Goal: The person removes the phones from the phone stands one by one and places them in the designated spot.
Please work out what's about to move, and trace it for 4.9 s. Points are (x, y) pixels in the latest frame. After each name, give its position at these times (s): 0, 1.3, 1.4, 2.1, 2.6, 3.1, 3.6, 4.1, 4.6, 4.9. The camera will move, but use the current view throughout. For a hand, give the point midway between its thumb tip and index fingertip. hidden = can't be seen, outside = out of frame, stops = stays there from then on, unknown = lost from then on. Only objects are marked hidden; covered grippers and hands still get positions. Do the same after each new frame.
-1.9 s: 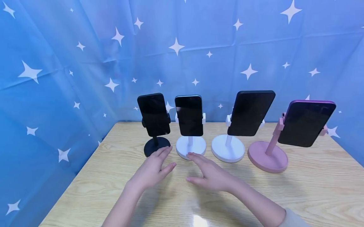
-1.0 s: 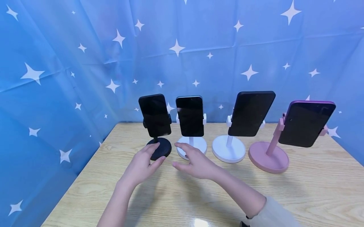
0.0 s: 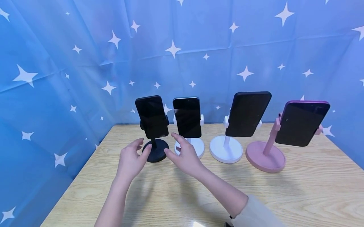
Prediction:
black smartphone: (152, 117) (152, 117) (152, 117) (151, 118) (151, 119) (148, 122) (147, 126) (148, 127) (152, 130) (158, 133)
black phone stand: (154, 144) (153, 144) (153, 144) (153, 145) (153, 145) (153, 147) (153, 149) (156, 152) (159, 160) (165, 163)
left hand: (151, 143) (149, 127) (149, 127) (150, 123) (149, 124) (149, 127) (148, 130) (149, 132) (152, 137) (158, 140)
right hand: (173, 142) (168, 124) (168, 124) (170, 122) (169, 120) (166, 125) (165, 130) (166, 132) (170, 136) (177, 139)

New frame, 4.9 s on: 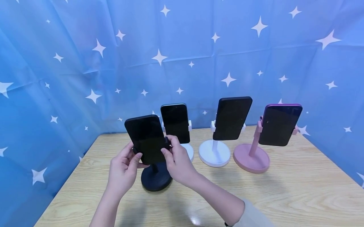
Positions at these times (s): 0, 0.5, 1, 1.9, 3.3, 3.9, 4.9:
black smartphone: (147, 139) (169, 143) (200, 144) (220, 154) stops
black phone stand: (155, 170) (170, 175) (193, 178) (205, 183) (204, 178) stops
left hand: (147, 147) (166, 151) (193, 153) (212, 163) (224, 161) (218, 166) (215, 169)
right hand: (167, 145) (187, 150) (216, 151) (235, 163) unknown

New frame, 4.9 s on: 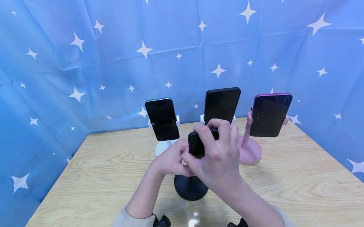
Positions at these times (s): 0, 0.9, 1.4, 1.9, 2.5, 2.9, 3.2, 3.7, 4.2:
black smartphone: (205, 150) (204, 151) (205, 154) (205, 156) (210, 171) (219, 178) (232, 181) (254, 181) (253, 189)
black phone stand: (192, 177) (190, 177) (189, 177) (189, 176) (190, 175) (192, 175) (195, 174) (195, 174) (181, 172)
left hand: (204, 166) (204, 166) (203, 168) (206, 169) (210, 157) (213, 153) (214, 153) (214, 156) (196, 155)
right hand: (196, 139) (196, 138) (197, 140) (194, 144) (202, 150) (215, 159) (226, 158) (243, 155) (238, 164)

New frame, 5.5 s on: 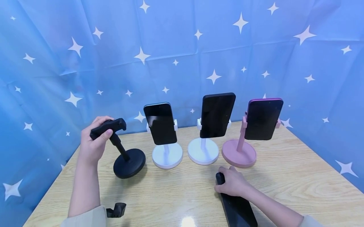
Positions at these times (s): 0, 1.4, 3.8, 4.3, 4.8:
black phone stand: (122, 150) (129, 148) stops
left hand: (118, 125) (132, 130) (129, 128) (135, 143) (155, 149)
right hand: (222, 182) (222, 182) (221, 183) (208, 177) (189, 153)

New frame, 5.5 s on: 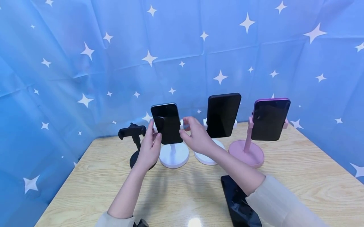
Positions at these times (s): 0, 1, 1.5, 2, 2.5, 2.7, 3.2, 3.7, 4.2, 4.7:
light blue-edged smartphone: (167, 124) (170, 126) (173, 128) (185, 140) (198, 153) (201, 156) (204, 160) (204, 161) (203, 160) (200, 160)
white phone stand: (173, 149) (172, 151) (175, 154) (183, 169) (193, 183) (195, 186) (197, 188) (196, 189) (196, 189) (192, 189)
left hand: (161, 126) (166, 128) (168, 130) (177, 145) (189, 159) (191, 162) (195, 166) (194, 167) (192, 160) (205, 160)
right hand: (185, 125) (185, 126) (189, 129) (202, 142) (214, 156) (217, 159) (220, 164) (220, 164) (219, 152) (179, 148)

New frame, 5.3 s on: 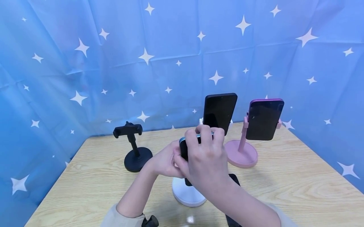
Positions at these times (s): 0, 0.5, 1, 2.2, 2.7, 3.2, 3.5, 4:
light blue-edged smartphone: (197, 159) (197, 159) (197, 161) (195, 162) (193, 164) (201, 176) (205, 183) (236, 185)
white phone stand: (189, 188) (190, 188) (190, 189) (189, 187) (188, 186) (184, 184) (188, 183) (192, 181)
left hand: (199, 163) (197, 166) (196, 168) (200, 168) (201, 162) (204, 157) (206, 160) (206, 161)

